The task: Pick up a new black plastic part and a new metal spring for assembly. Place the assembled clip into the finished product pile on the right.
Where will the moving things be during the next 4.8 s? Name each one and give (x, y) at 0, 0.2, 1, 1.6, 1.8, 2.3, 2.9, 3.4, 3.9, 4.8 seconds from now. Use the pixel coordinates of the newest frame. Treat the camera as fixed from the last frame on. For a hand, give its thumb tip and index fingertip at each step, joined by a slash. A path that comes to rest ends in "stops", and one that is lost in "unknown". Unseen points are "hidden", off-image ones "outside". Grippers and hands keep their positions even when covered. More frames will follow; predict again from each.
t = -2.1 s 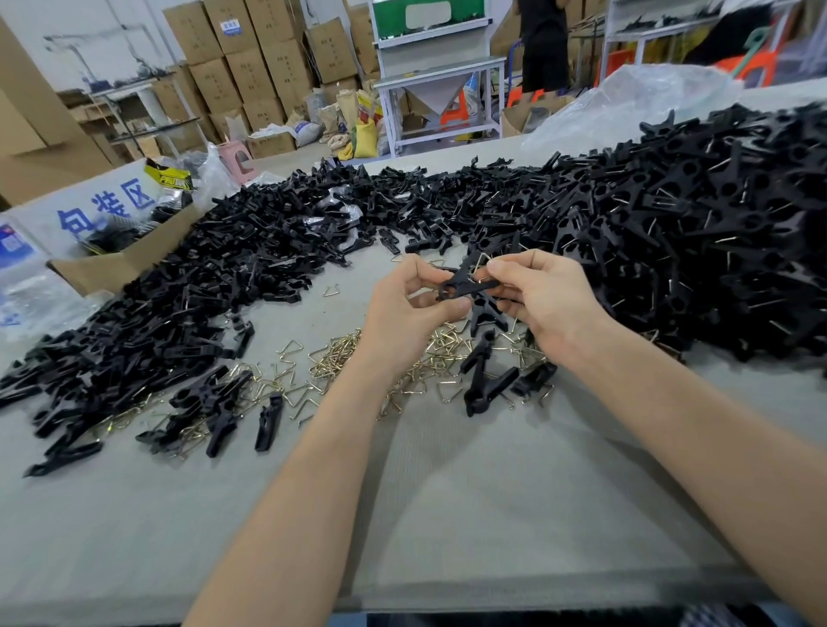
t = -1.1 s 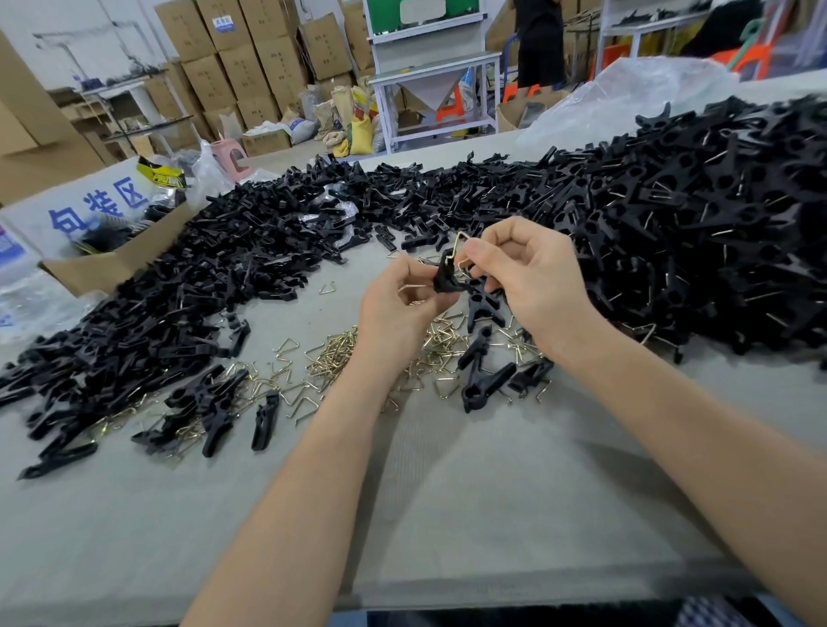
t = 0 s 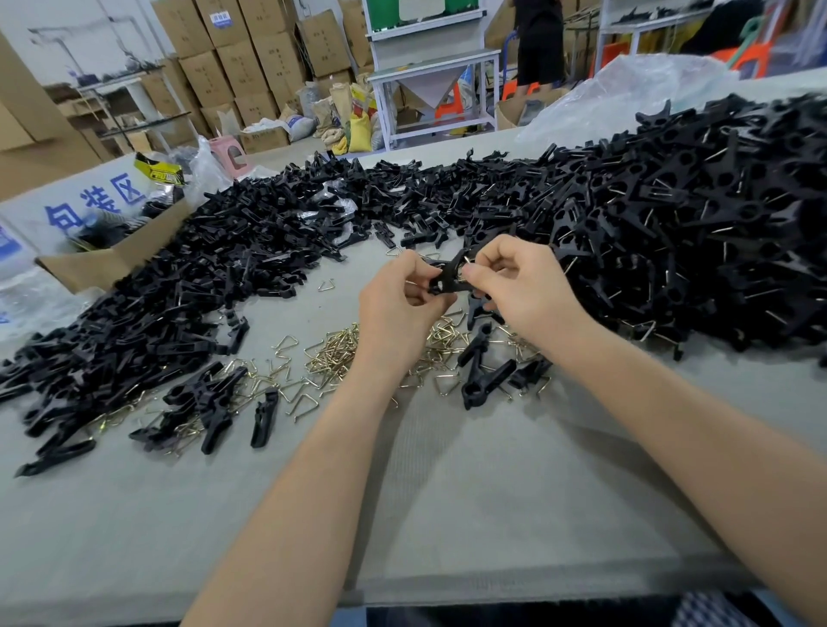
black plastic clip: hidden hidden hidden hidden hidden hidden hidden hidden (345, 279) (437, 280)
left hand: (456, 295)/(442, 281) (460, 292)/(445, 280) (470, 296)/(454, 289) (484, 294)/(465, 263) (481, 297)/(467, 258) (468, 284)/(458, 257) (335, 326)/(314, 309) (244, 334)/(237, 323) (325, 268)/(336, 267) (429, 279)/(440, 264)
right hand: (462, 264)/(472, 277) (455, 264)/(468, 271) (451, 286)/(441, 294) (456, 275)/(435, 290) (451, 280)/(438, 290) (446, 277)/(431, 279) (513, 252)/(535, 190) (429, 340)/(422, 311) (435, 334)/(436, 335) (491, 287)/(476, 286)

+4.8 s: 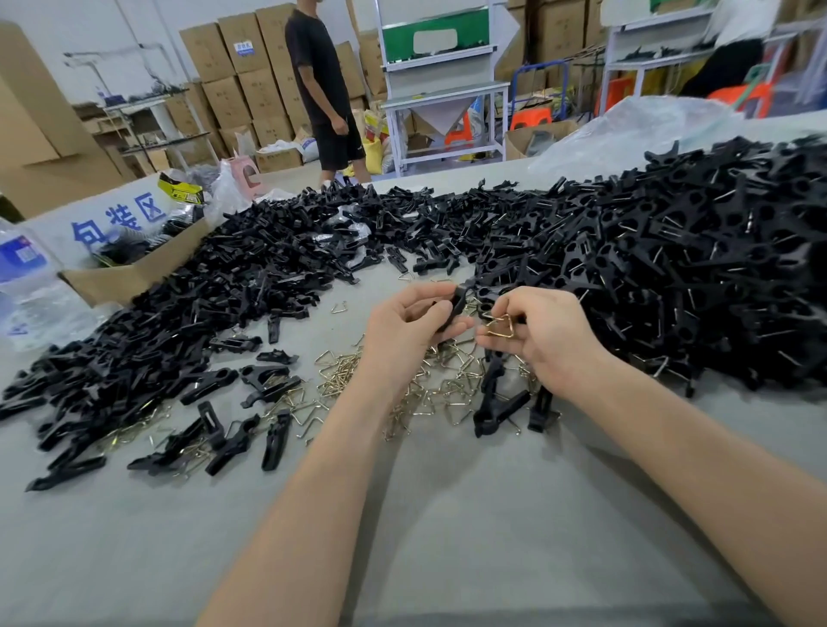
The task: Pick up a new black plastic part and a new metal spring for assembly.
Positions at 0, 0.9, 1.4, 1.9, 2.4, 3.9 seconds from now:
black plastic clip: (452, 308) (433, 323) (418, 322) (450, 307) (449, 308) (480, 301)
brass wire spring: (499, 327) (474, 309) (507, 323) (508, 329) hidden hidden
left hand: (444, 307)/(455, 293) (468, 318)/(474, 317) (433, 317)/(462, 314) (447, 314)/(452, 284) (449, 306)/(463, 287) (462, 294)/(471, 279)
right hand: (505, 317)/(491, 316) (489, 307)/(474, 306) (507, 314)/(499, 312) (484, 311)/(486, 316) (491, 301)/(490, 305) (487, 289)/(479, 296)

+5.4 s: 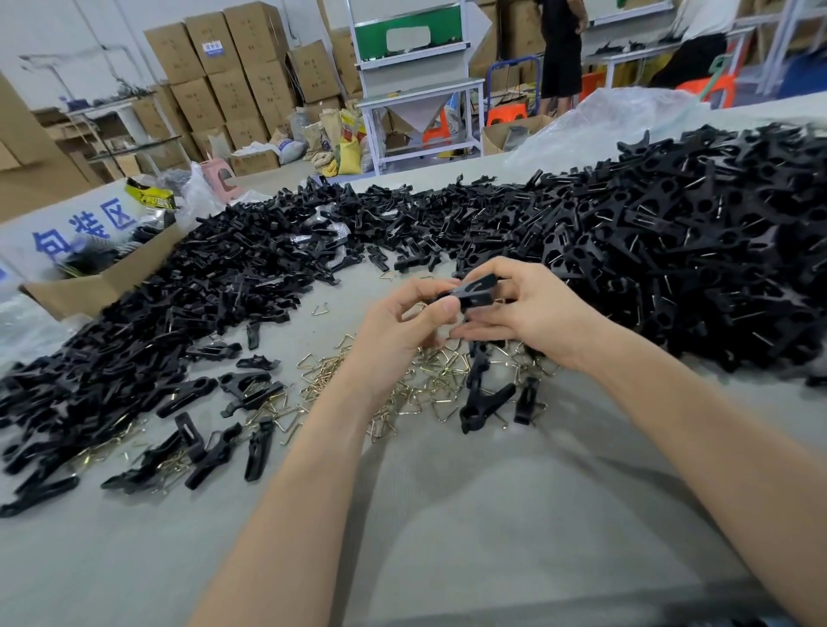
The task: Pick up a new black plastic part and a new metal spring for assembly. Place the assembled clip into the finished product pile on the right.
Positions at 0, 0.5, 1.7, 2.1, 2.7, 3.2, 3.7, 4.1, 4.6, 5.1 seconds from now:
black plastic clip: (472, 292) (478, 299) (453, 291) (456, 295) (461, 302) (468, 295) (460, 302) (462, 302) hidden hidden
left hand: (462, 299)/(464, 288) (456, 311)/(468, 301) (447, 305)/(438, 282) (456, 313)/(445, 287) (463, 317)/(453, 293) (470, 309)/(466, 277) (476, 317)/(466, 278) (472, 322)/(467, 279) (351, 325)/(326, 301) (342, 309)/(342, 290)
right hand: (469, 314)/(459, 290) (454, 324)/(445, 281) (486, 285)/(487, 287) (474, 289)/(480, 294) (468, 292)/(478, 299) (474, 275)/(442, 292) (456, 291)/(435, 298) (452, 301)/(433, 310) (575, 251)/(584, 175) (426, 330)/(403, 305)

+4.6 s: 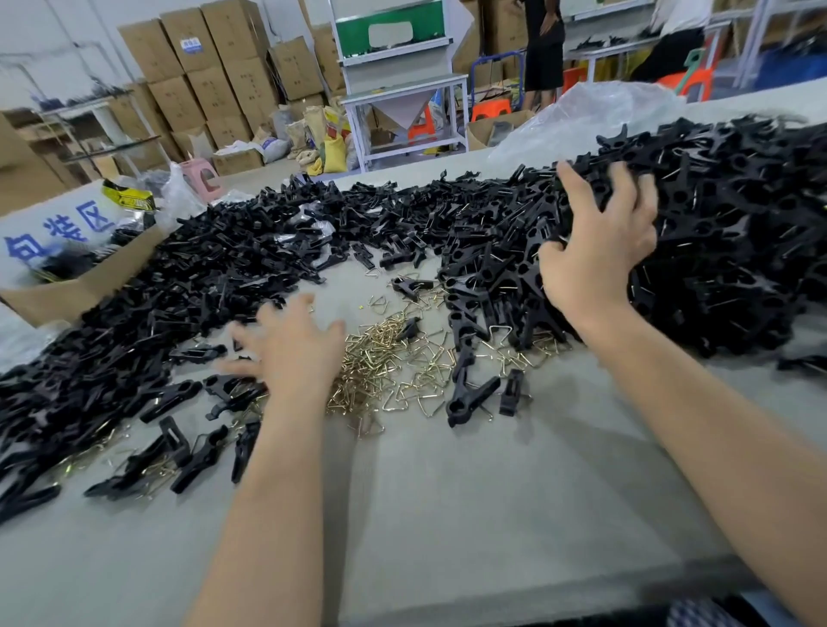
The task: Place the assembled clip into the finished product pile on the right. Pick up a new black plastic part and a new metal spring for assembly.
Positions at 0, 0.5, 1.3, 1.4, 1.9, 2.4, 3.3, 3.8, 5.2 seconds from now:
black plastic clip: hidden hidden (362, 343) (362, 343) (354, 318) (424, 307) stops
left hand: (337, 323)/(311, 300) (327, 307)/(326, 289) (308, 307)/(320, 280) (313, 325)/(326, 283) (362, 316)/(346, 301) (417, 304)/(427, 295) (424, 307)/(428, 291) (413, 300)/(425, 287) (411, 311)/(404, 293)
right hand: (556, 244)/(562, 169) (412, 326)/(388, 302) (445, 304)/(455, 294) (444, 302)/(442, 286) (451, 283)/(454, 281) (433, 300)/(429, 297) (430, 299)/(424, 301) (436, 303)/(423, 291) (437, 300)/(436, 296)

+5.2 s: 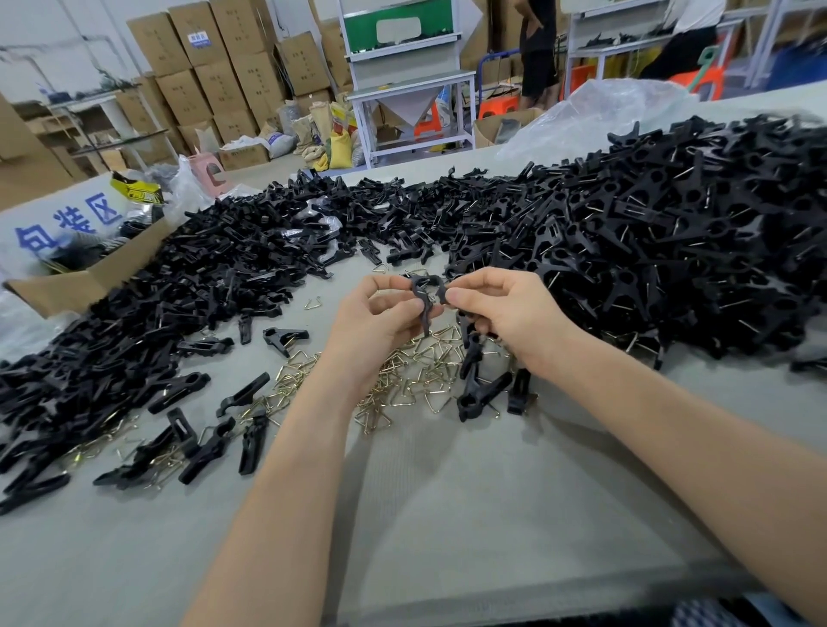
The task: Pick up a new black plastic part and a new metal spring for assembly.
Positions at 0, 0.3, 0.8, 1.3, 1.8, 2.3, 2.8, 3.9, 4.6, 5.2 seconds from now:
black plastic clip: (430, 297) (431, 300) (431, 300) (433, 306) (365, 279) (403, 288) (444, 301) (450, 285) (450, 287) (442, 282)
brass wire spring: hidden hidden hidden hidden hidden (447, 316) (458, 295) (464, 271) (459, 275) (451, 273)
left hand: (419, 307)/(412, 289) (423, 307)/(417, 285) (426, 304)/(421, 285) (430, 307)/(425, 283) (382, 282)/(364, 274) (411, 302)/(388, 286) (448, 317)/(433, 297) (453, 303)/(437, 278) (453, 300)/(446, 273) (444, 296)/(442, 274)
right hand: (445, 296)/(444, 292) (441, 302)/(442, 297) (439, 301)/(444, 295) (445, 304)/(441, 305) (444, 313)/(428, 305) (431, 319)/(444, 319) (455, 279)/(458, 287) (460, 256)/(413, 291) (455, 263)/(427, 284) (451, 268)/(450, 278)

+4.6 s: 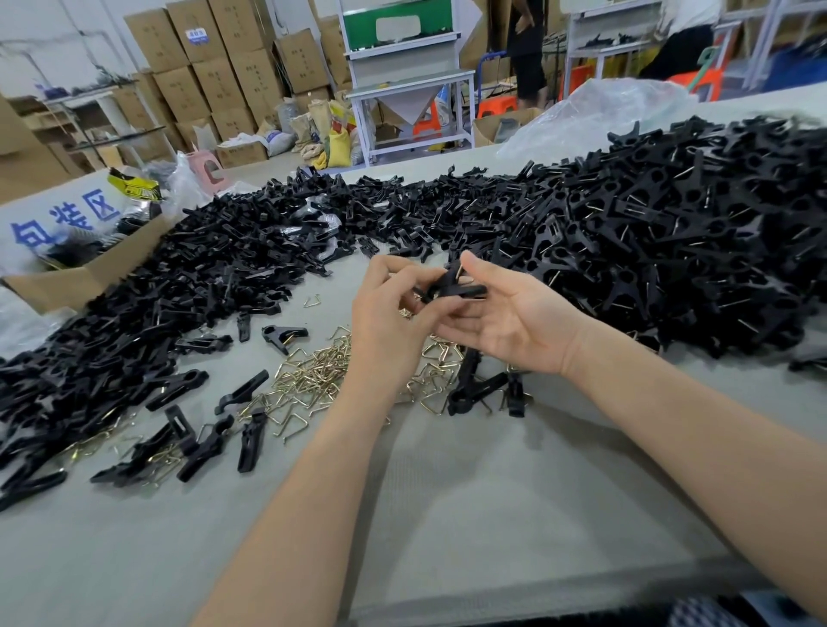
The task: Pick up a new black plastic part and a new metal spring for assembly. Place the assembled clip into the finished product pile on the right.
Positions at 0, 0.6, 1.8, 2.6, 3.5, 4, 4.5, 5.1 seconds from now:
brass wire spring: (460, 273) (452, 270) (472, 283) (462, 280) (471, 256) (467, 277) stops
left hand: (454, 298)/(446, 270) (445, 294)/(442, 272) (473, 305)/(461, 280) (454, 302)/(449, 278) (455, 304)/(453, 283) (456, 301)/(455, 278) (456, 304)/(449, 285) (467, 306)/(464, 290)
right hand: (456, 261)/(428, 282) (452, 266)/(451, 276) (466, 268)/(460, 287) (458, 270)/(460, 288) (475, 246)/(475, 264) (460, 263)/(469, 283) (459, 268)/(468, 286) (458, 267)/(437, 298)

